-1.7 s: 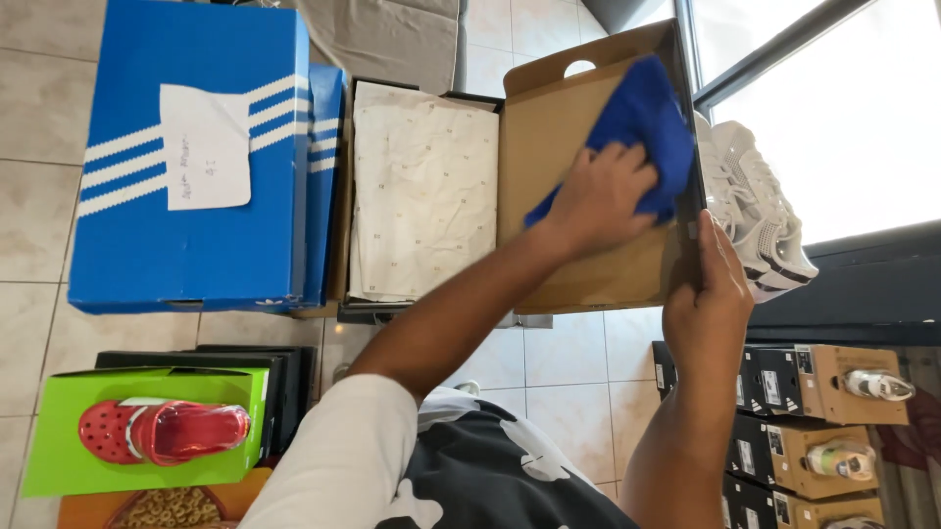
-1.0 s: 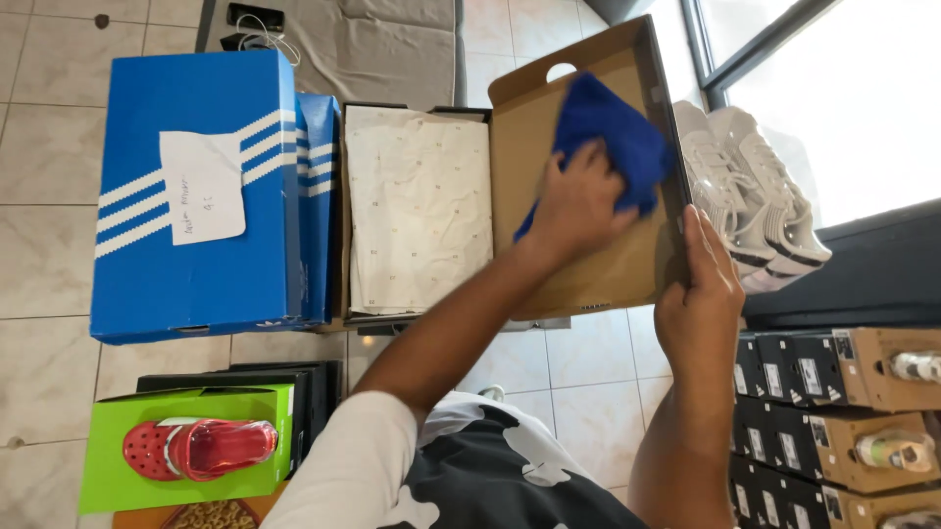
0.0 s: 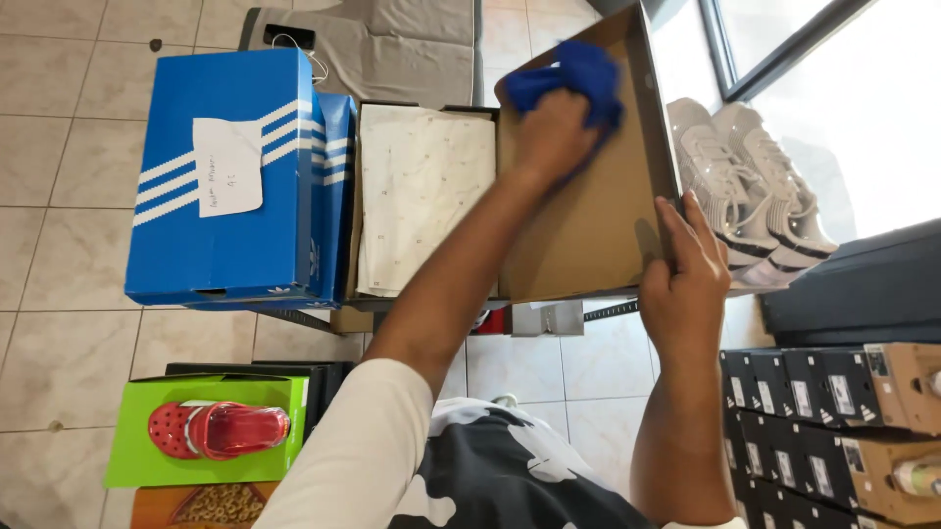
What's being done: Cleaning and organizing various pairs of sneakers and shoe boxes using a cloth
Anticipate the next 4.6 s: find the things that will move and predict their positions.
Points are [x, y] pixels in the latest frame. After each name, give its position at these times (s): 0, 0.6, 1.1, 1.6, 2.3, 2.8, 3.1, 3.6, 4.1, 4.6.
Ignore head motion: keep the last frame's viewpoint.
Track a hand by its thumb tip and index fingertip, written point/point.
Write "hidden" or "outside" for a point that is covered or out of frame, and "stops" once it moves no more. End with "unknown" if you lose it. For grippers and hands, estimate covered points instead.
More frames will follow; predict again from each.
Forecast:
blue cloth: [573, 85] [357, 282] [309, 371] [402, 222] [471, 229] [472, 212] [451, 240] [452, 230] [405, 154] [389, 148]
black shoe box with gold Jumpman logo: [493, 195] [463, 196] [428, 188] [429, 201] stops
left hand: [596, 137]/[586, 119] [394, 307]/[379, 284] [262, 403]/[313, 354] [422, 267]/[421, 232] [479, 287]/[486, 257] [482, 291]/[479, 262] [416, 256]/[415, 233] [378, 257]/[375, 231] [410, 273]/[391, 228] [418, 281]/[420, 269]
right hand: [670, 260]/[663, 199] [511, 259]/[584, 196] [362, 302]/[366, 223] [442, 284]/[455, 237] [569, 278]/[556, 261] [480, 262]/[475, 219] [465, 247]/[464, 213] [414, 278]/[408, 231] [377, 188]/[362, 142] [376, 176]/[347, 141]

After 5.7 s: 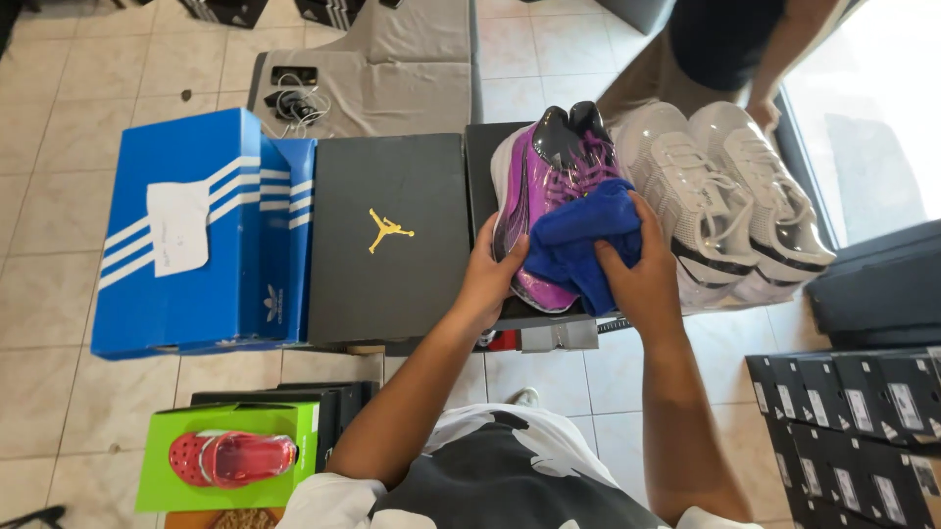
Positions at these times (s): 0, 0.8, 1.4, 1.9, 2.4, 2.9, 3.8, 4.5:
blue cloth: [582, 242] [390, 261] [341, 180] [536, 274] [704, 291] [759, 282] [746, 272] [684, 308]
pair of purple sneakers: [556, 198] [373, 220] [380, 241] [390, 222] stops
left hand: [527, 233]/[500, 213] [350, 275]/[315, 246] [339, 271]/[320, 235] [337, 268]/[323, 234] [587, 328]/[617, 282] [581, 302]/[619, 281] [584, 312]/[611, 294] [534, 316]/[501, 291]
right hand: [597, 243]/[629, 190] [408, 276]/[380, 244] [351, 195]/[319, 164] [564, 271]/[553, 241] [741, 287]/[763, 272] [791, 282]/[824, 262] [783, 263]/[806, 249] [703, 300]/[706, 267]

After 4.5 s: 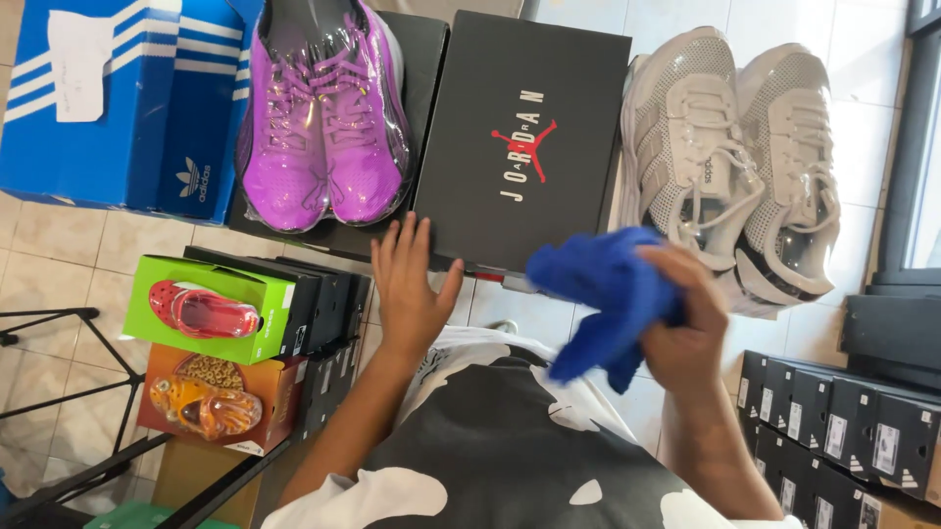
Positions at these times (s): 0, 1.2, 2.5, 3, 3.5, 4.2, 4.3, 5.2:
blue cloth: [606, 297] [557, 335] [649, 411] [642, 384] [868, 428] outside outside [868, 319]
white mesh sneaker: [684, 159] [684, 159] [684, 159] [684, 159] [684, 159] [686, 162] [689, 160] [645, 176]
white mesh sneaker: [787, 173] [787, 173] [787, 173] [787, 173] [787, 173] [813, 187] [817, 178] [822, 207]
left hand: [460, 258]/[429, 222] [455, 289]/[407, 245] [536, 274]/[554, 258] [533, 280]/[554, 261] [529, 295]/[548, 261] [732, 230]/[655, 175] [726, 240]/[658, 177] [673, 201]/[598, 157]
right hand: [632, 294]/[646, 258] [566, 329]/[556, 254] [664, 391]/[627, 357] [657, 374]/[633, 332] [910, 472]/outside outside outside [879, 283]/[926, 238]

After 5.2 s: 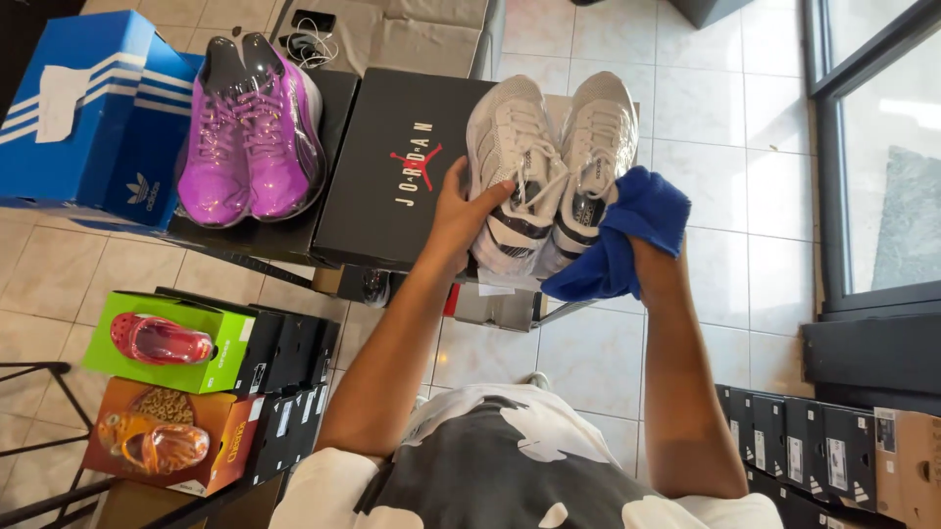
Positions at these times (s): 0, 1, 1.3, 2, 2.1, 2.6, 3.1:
blue cloth: [625, 238] [411, 226] [415, 245] [453, 282] [445, 307] [407, 360] [336, 356]
white mesh sneaker: [515, 176] [387, 279] [391, 294] [388, 283] [385, 283] [362, 302] [305, 279]
white mesh sneaker: [595, 165] [517, 203] stops
left hand: [508, 179]/[466, 158] [344, 364]/[347, 267] [391, 392]/[353, 302] [341, 387]/[297, 289] [314, 348]/[299, 282] [292, 321]/[342, 287] [265, 342]/[262, 285]
right hand: [624, 208]/[643, 169] [390, 233]/[388, 176] [392, 238]/[387, 207] [398, 262]/[395, 238] [390, 291]/[388, 263] [355, 354]/[350, 308] [330, 364]/[315, 298]

